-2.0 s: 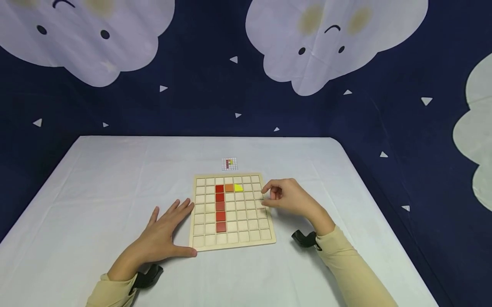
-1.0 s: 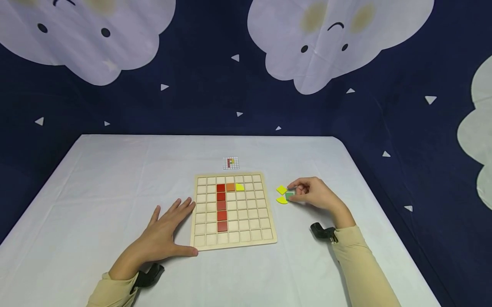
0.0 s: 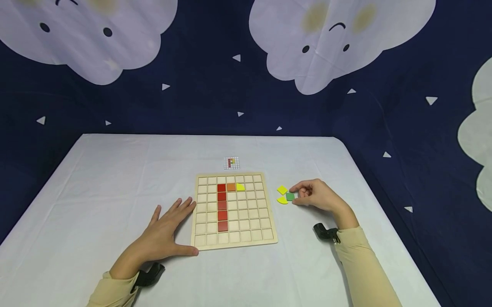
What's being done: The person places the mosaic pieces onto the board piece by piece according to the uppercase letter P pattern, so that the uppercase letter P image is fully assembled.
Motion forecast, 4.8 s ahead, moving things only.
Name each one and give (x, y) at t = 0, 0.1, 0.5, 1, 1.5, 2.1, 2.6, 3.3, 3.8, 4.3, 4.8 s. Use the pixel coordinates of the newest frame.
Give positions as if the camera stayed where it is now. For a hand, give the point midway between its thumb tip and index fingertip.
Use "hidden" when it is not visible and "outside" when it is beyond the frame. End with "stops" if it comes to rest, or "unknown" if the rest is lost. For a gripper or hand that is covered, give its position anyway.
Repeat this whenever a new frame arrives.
green square tile: (291, 197) (291, 197) (291, 197) (291, 197) (278, 193) (248, 200) (234, 204) stops
right hand: (293, 199) (294, 199) (294, 199) (294, 200) (281, 196) (251, 202) (238, 208) (235, 208) (235, 208) (243, 204) (263, 199)

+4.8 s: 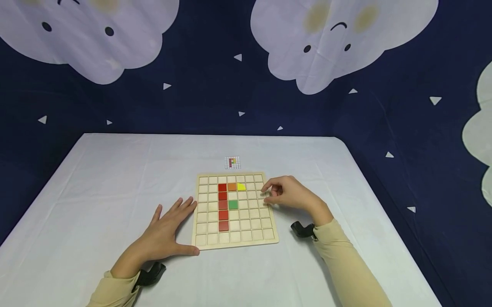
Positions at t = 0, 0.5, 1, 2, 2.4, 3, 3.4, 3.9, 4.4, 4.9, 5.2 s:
yellow quarter-circle tile: (283, 200) (283, 200) (283, 200) (285, 204) (285, 203) (285, 204) (282, 203) (270, 198) (256, 197) (246, 200) (243, 204)
right hand: (264, 199) (281, 202) (286, 203) (283, 207) (284, 207) (284, 207) (281, 206) (269, 202) (255, 201) (245, 204) (242, 208)

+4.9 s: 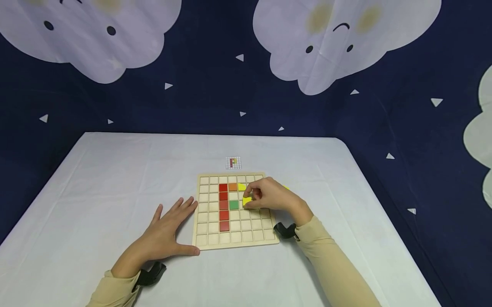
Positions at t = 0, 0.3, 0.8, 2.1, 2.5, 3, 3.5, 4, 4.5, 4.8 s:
right hand: (245, 204) (243, 208) (242, 207) (247, 203) (270, 189) (285, 191) stops

